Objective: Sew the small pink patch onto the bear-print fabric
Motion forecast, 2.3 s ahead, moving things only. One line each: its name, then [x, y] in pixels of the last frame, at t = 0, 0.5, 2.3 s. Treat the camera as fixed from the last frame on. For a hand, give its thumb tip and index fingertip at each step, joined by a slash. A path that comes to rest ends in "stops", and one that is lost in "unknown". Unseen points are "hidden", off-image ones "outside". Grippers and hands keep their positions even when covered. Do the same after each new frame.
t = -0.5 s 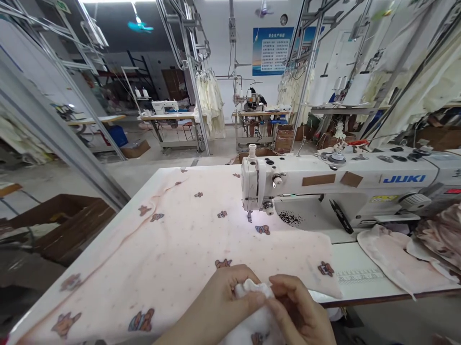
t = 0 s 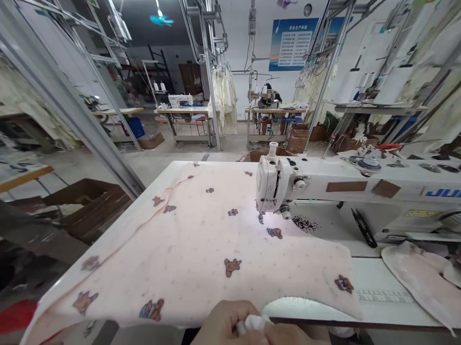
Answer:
small pink ruffled patch: [251, 323] [240, 327] [243, 222]
pink bear-print fabric: [198, 244] [198, 244] [197, 214]

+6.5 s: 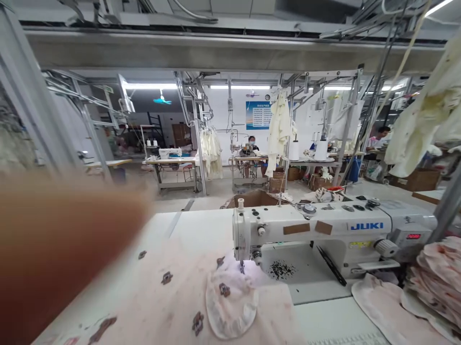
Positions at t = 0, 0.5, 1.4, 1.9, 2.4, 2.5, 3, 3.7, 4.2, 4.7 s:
pink bear-print fabric: [180, 307] outside [182, 342] outside outside outside outside outside outside outside

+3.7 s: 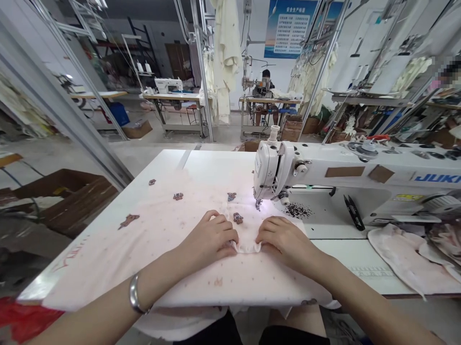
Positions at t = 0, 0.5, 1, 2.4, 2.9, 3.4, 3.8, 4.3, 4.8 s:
small pink ruffled patch: [246, 229] [247, 227] [247, 224] [251, 218] [249, 220] [250, 224] stops
pink bear-print fabric: [198, 273] [200, 271] [203, 279] [186, 248] stops
left hand: [234, 248]/[233, 246] [234, 242]/[233, 244] [229, 237]/[234, 246] [257, 231]/[265, 223] [255, 228]/[263, 228] [258, 236]/[264, 224] [254, 228]/[264, 223] [258, 242]/[263, 229] [256, 241]/[263, 234]
right hand: [265, 241]/[259, 247] [265, 237]/[262, 241] [266, 235]/[263, 242] [274, 227]/[268, 229] [265, 236]/[263, 239] [268, 241]/[265, 242] [271, 236]/[265, 243] [275, 242]/[267, 246] [271, 220]/[265, 217]

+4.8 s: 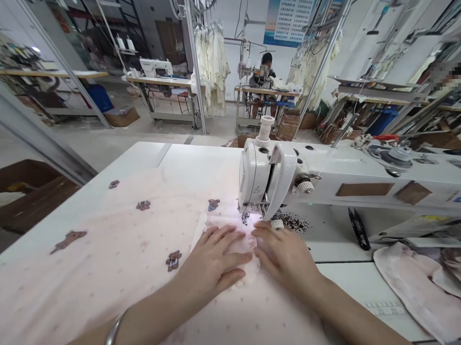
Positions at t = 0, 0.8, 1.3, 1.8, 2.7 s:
small pink ruffled patch: [233, 244] [229, 224] [228, 225] [226, 230] [225, 225]
pink bear-print fabric: [155, 266] [165, 243] [164, 243] [155, 251] [159, 233]
left hand: [240, 270]/[249, 260] [239, 247]/[245, 240] [239, 242]/[246, 238] [237, 241]/[247, 240] [227, 255]/[241, 248]
right hand: [260, 243]/[254, 237] [254, 239]/[248, 231] [257, 237]/[248, 231] [243, 253]/[239, 253] [246, 254]/[242, 256]

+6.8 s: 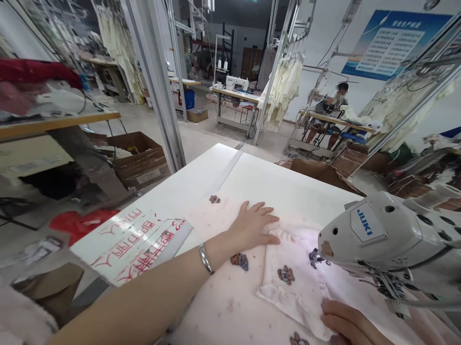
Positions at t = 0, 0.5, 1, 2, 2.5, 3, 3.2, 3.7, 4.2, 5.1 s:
small pink ruffled patch: [294, 278] [294, 276] [288, 269] [298, 270] [300, 260] [294, 271] [298, 260] [302, 262] [294, 259] [296, 260]
pink bear-print fabric: [245, 297] [244, 297] [308, 329] outside outside outside [395, 344] [408, 340] [399, 333] outside
left hand: [282, 244]/[278, 222] [270, 235]/[274, 220] [244, 250]/[251, 221] [300, 310]/[301, 304] [299, 287]/[300, 301] [285, 312]/[296, 310] [308, 305]/[296, 305] [301, 298]/[317, 288] stops

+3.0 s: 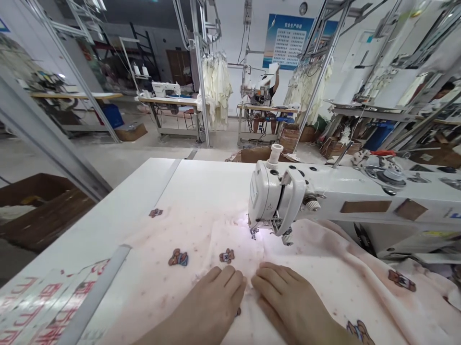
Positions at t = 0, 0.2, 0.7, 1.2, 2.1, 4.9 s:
small pink ruffled patch: [234, 257] [235, 246] [239, 245] [236, 245] [237, 245] [238, 259]
pink bear-print fabric: [303, 278] [304, 272] [311, 264] [310, 261] [315, 266] [287, 286]
left hand: [233, 297]/[241, 290] [248, 280]/[240, 286] [247, 276]/[256, 260] [247, 275]/[256, 261] [246, 274]/[257, 260] [217, 262]/[222, 232]
right hand: [263, 290]/[252, 285] [262, 293]/[250, 285] [280, 264]/[263, 265] [265, 283]/[260, 280] [269, 275]/[257, 265] unknown

